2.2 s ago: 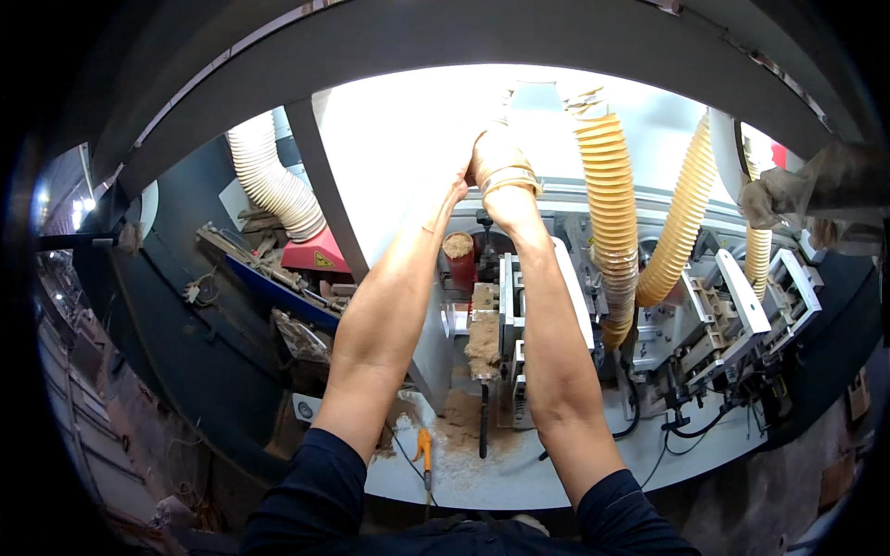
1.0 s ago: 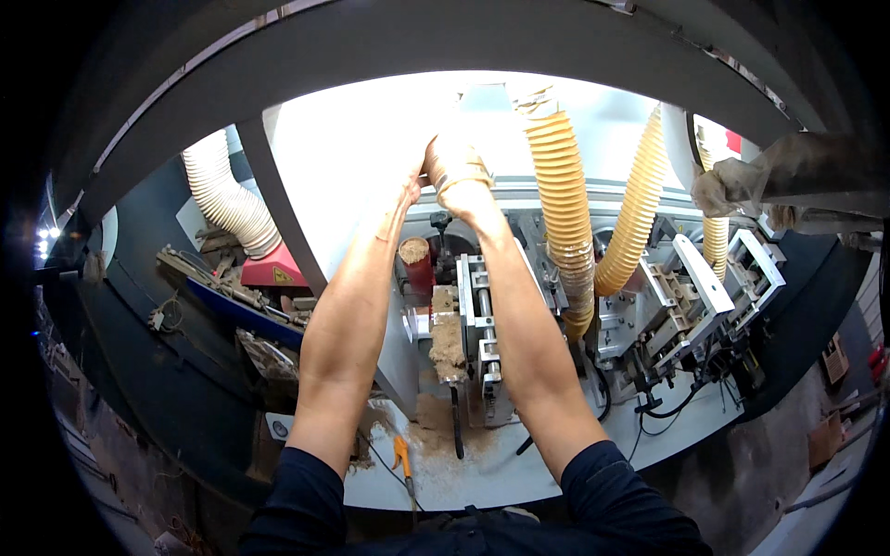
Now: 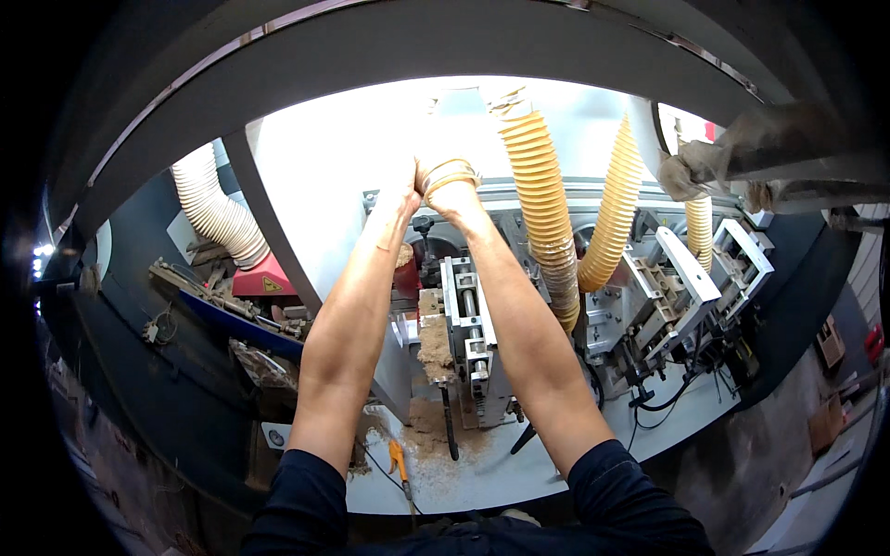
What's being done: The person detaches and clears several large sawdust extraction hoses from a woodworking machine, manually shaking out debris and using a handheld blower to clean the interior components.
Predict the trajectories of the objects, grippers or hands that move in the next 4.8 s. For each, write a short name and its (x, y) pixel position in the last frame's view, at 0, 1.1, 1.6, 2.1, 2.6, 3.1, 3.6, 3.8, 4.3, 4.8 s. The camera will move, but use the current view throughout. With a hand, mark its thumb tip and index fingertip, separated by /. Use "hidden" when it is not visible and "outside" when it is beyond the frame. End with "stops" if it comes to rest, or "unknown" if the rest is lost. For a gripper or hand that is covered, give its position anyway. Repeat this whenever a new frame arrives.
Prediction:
yellow corrugated hose with metal clamp: (442, 156) hidden (411, 246) (413, 185) (415, 167) (429, 156) (431, 154) (430, 152) (435, 159) (444, 158)
right hand: (419, 170)/(418, 164) (421, 405)/(428, 376) (428, 341)/(417, 327) (389, 233)/(389, 203) (395, 179)/(405, 146) (407, 156)/(414, 130) (408, 144)/(407, 127) (408, 144)/(412, 128) (420, 156)/(425, 135) (423, 146)/(422, 134)

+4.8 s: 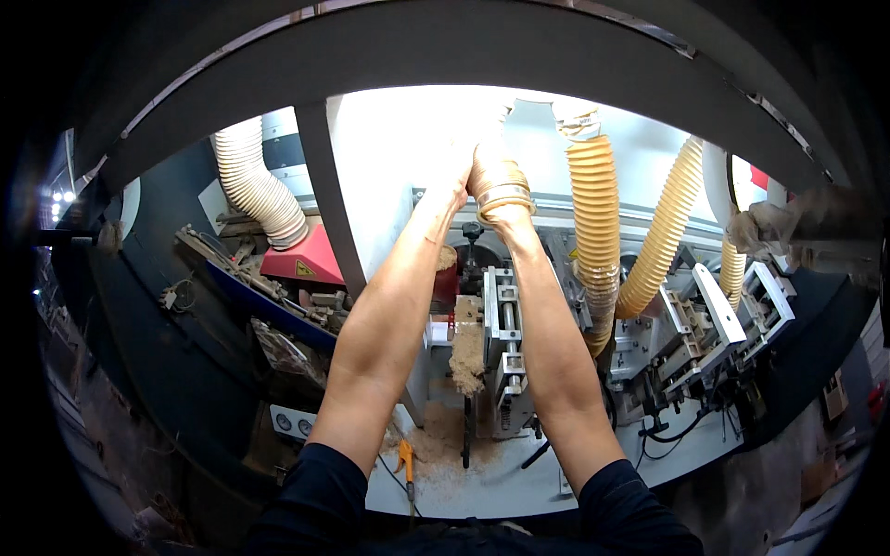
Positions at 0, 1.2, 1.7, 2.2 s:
right hand: (480, 155)/(479, 142) (500, 169)/(497, 149) (461, 147)/(456, 147) (488, 171)/(479, 154)

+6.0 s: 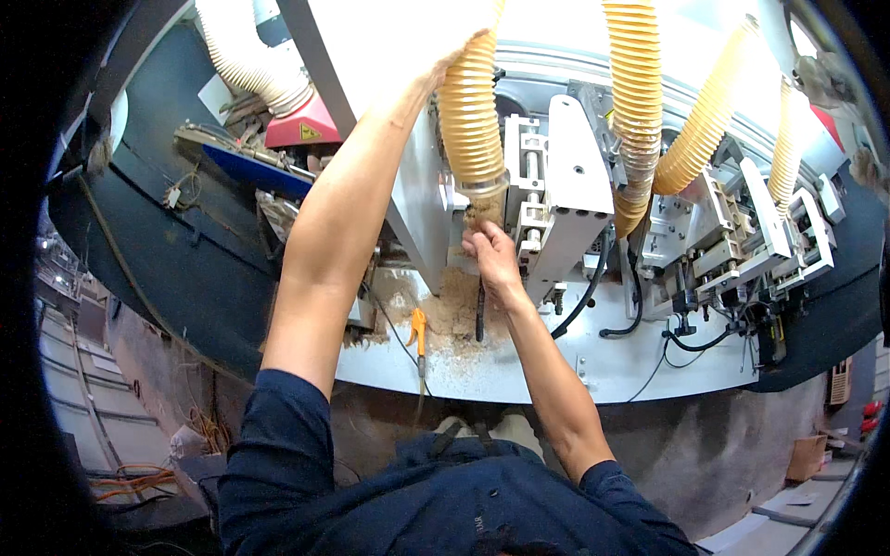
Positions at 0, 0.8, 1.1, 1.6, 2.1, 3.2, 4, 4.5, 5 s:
yellow corrugated hose with metal clamp: hidden (529, 14) (471, 28) (511, 6) (521, 16) (503, 51) (515, 20) (494, 16) (488, 0)
orange air blow gun: (419, 328) (419, 328) (419, 328) (419, 328) (419, 328) (419, 328) (419, 328) (421, 330) (466, 319)
right hand: (475, 233)/(471, 217) (504, 40)/(509, 18) (483, 46)/(473, 35) (558, 28)/(548, 18) (532, 18)/(525, 7) (485, 202)/(481, 176) (512, 51)/(529, 37) (498, 15)/outside (497, 5)/outside

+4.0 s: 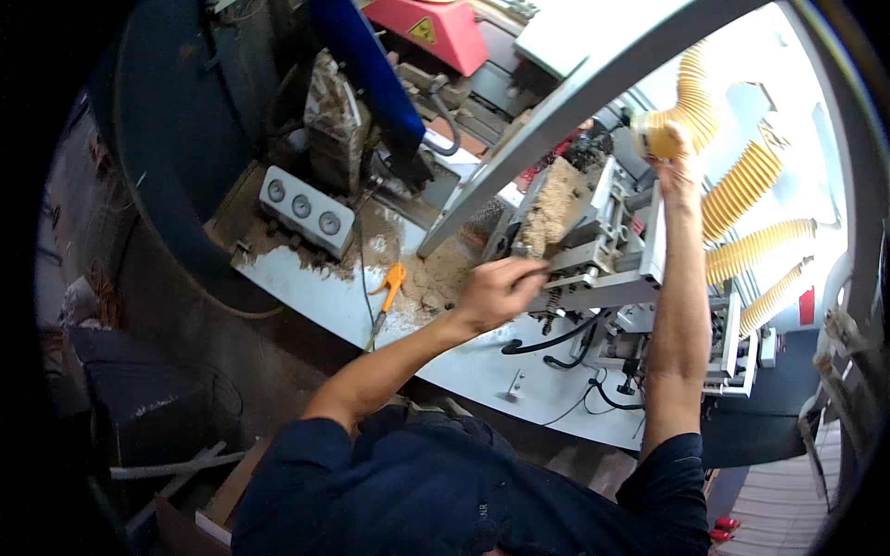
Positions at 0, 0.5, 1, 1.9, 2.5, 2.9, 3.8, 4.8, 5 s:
yellow corrugated hose with metal clamp: (693, 111) (679, 93) (678, 73) (667, 67) (675, 71) (680, 77) (657, 54) (663, 75) (648, 80)
orange air blow gun: (392, 284) (388, 282) (482, 308) (615, 127) (617, 132) (618, 132) (610, 126) (598, 133) (586, 161)
left hand: (539, 277)/(541, 259) (398, 306)/(381, 291) (489, 330)/(480, 300) (626, 117)/(634, 142) (630, 127)/(634, 146) (634, 130)/(634, 146) (616, 116)/(635, 139) (621, 146)/(618, 149) (597, 186)/(589, 184)
right hand: (677, 133)/(684, 126) (690, 101)/(703, 97) (685, 85)/(688, 82) (667, 79)/(671, 71) (669, 87)/(665, 77) (670, 89)/(663, 79) (669, 82)/(652, 71) (657, 91)/(648, 85) (629, 111)/(625, 99)

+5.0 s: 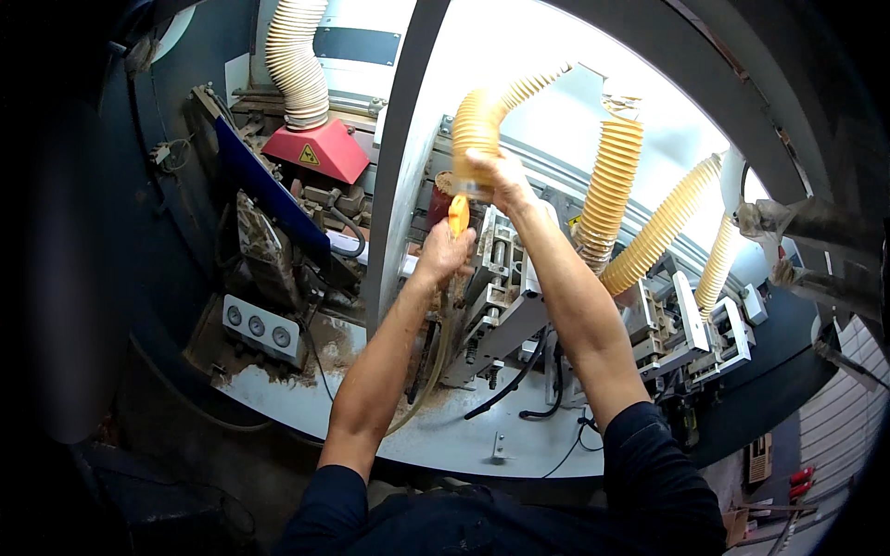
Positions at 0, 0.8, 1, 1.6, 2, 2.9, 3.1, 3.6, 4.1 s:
yellow corrugated hose with metal clamp: (478, 120) (479, 146) (489, 155) (513, 128) (543, 85) (496, 167) (491, 158) (502, 171) (476, 169)
orange air blow gun: (458, 217) (350, 367) (362, 370) (360, 374) (356, 374) (345, 383) stops
left hand: (473, 234)/(469, 235) (360, 380)/(356, 380) (367, 380)/(360, 383) (367, 393)/(346, 380) (365, 394)/(345, 382) (430, 234)/(444, 217) (443, 245)/(441, 236) (510, 248)/(483, 234) (479, 198)/(480, 195)
right hand: (468, 156)/(470, 147) (462, 158)/(484, 153) (479, 162)/(493, 162) (538, 98)/(491, 102) (553, 70)/(512, 83) (515, 143)/(510, 152) (505, 147)/(498, 160) (508, 288)/(494, 275) (451, 192)/(447, 182)

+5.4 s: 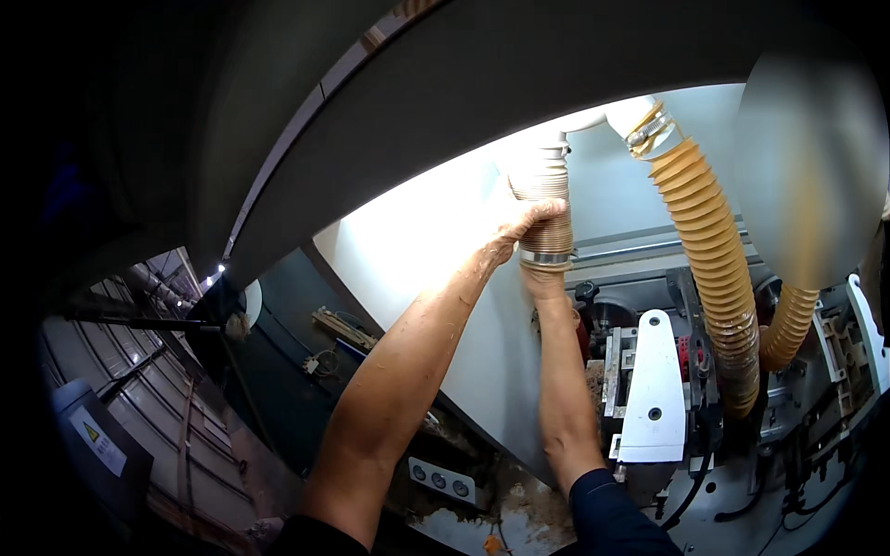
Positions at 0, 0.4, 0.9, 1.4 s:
right hand: (534, 223)/(541, 196) (531, 219)/(540, 194) (535, 224)/(538, 200) (522, 239)/(537, 208)

